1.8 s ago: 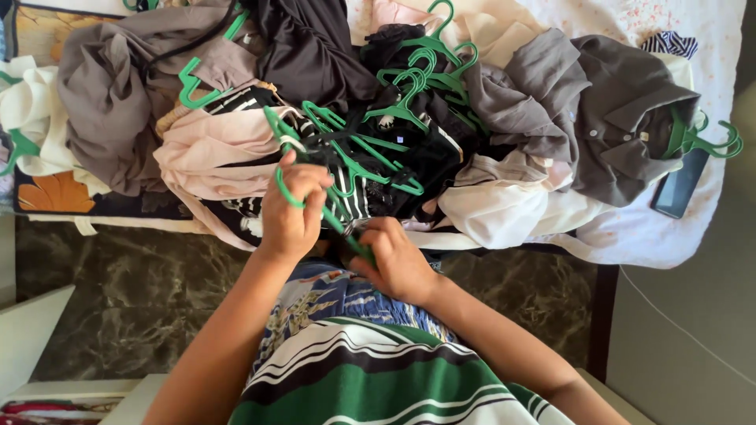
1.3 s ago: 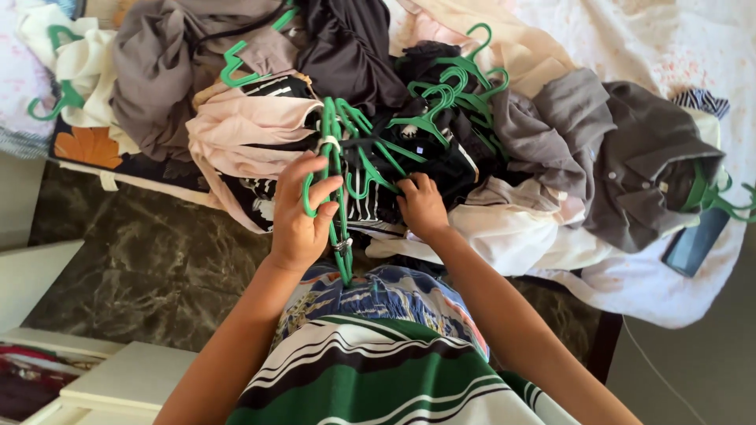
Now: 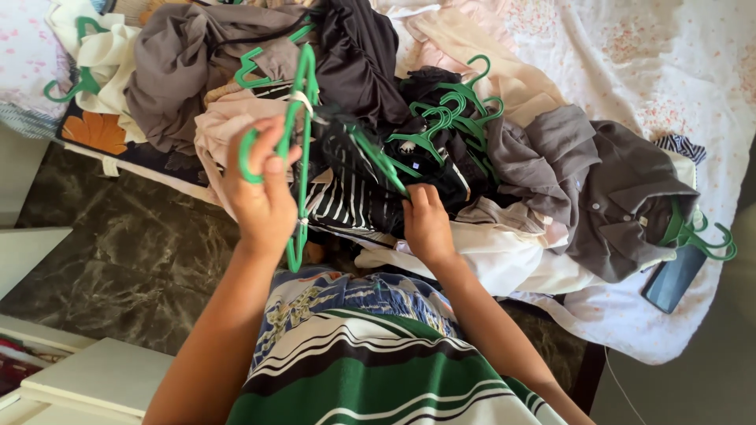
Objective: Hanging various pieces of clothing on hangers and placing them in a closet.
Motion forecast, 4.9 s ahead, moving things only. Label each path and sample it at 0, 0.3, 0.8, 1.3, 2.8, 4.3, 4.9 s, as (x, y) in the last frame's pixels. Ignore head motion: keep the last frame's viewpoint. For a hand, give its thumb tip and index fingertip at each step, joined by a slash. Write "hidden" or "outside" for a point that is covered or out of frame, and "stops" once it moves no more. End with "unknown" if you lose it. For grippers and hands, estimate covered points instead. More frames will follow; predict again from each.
pale pink camisole on green hanger: (242, 124) (232, 124) (252, 120) (247, 142) outside outside outside
black and white striped dress on green hanger: (352, 189) (344, 188) (349, 185) (344, 183) outside outside outside
left hand: (274, 153)/(280, 125) (271, 155)/(266, 129) (207, 142)/(197, 123) (94, 149)/(73, 128) outside outside unknown
right hand: (405, 204)/(406, 192) (398, 199)/(400, 187) (398, 203)/(395, 191) (438, 180)/(440, 170) outside outside unknown

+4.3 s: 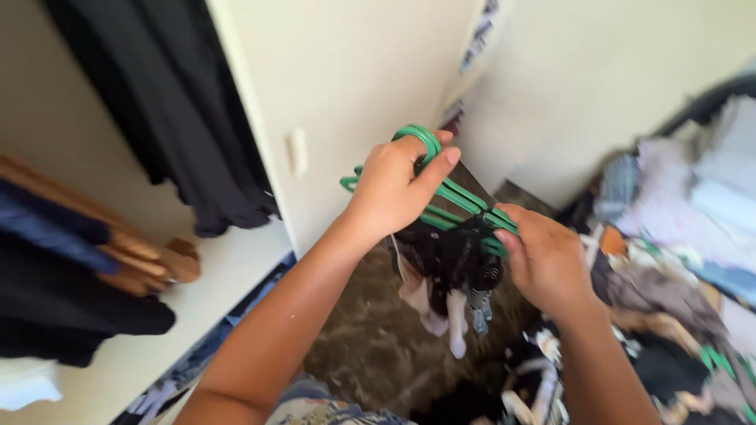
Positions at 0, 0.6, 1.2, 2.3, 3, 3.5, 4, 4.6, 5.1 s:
pale pink camisole on green hanger: (423, 295) (224, 224) (163, 159) hidden hidden hidden hidden hidden hidden
black and white striped dress on green hanger: (467, 266) (271, 141) (188, 63) hidden hidden hidden hidden hidden hidden
plain black garment on green hanger: outside outside outside outside outside outside (605, 372) (609, 355) (641, 314)
black floral dress on green hanger: (535, 309) (535, 309) (535, 309) (535, 309) (535, 309) (535, 309) (535, 309) (535, 309) (529, 386)
left hand: (449, 154)/(442, 150) outside outside (413, 272)/(414, 262) (482, 353)/(483, 345) (533, 332)/(530, 325) (538, 328)/(540, 325) (565, 351)/(572, 354) (610, 292)/(623, 291)
right hand: (497, 232)/(499, 210) outside outside (446, 344)/(453, 341) outside outside (544, 423)/outside (565, 388)/(573, 397) (553, 406)/(560, 417)

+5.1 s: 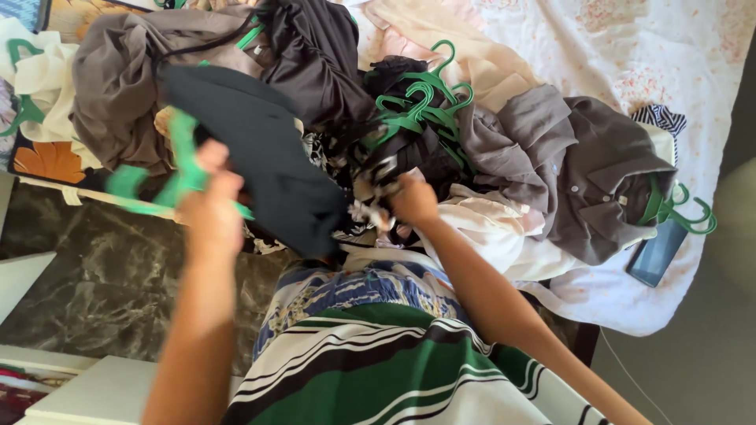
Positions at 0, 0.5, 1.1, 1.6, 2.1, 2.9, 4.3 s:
plain black garment on green hanger: (260, 153) (253, 127) (244, 95) stops
black floral dress on green hanger: (366, 189) (300, 225) (300, 201) (308, 219) (276, 261) (316, 382) (297, 355)
right hand: (393, 198)/(401, 185) (411, 275)/(399, 261) (396, 250)/(395, 228) (378, 239)/(377, 212) (337, 334)/(327, 317) outside outside

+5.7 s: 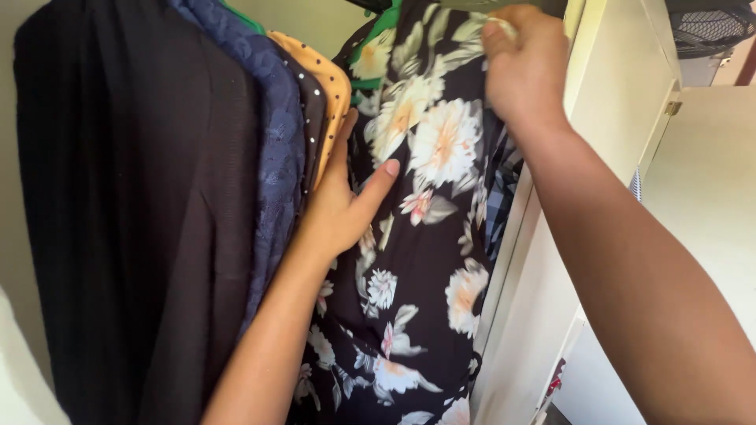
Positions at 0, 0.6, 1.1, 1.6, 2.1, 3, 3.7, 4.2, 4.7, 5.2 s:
black floral dress on green hanger: (408, 224) (403, 288) stops
left hand: (392, 163)/(349, 116) (408, 241)/(355, 188) outside outside outside outside outside outside outside outside
right hand: (489, 27)/(491, 24) (469, 193)/(494, 154) outside outside outside outside outside outside outside outside

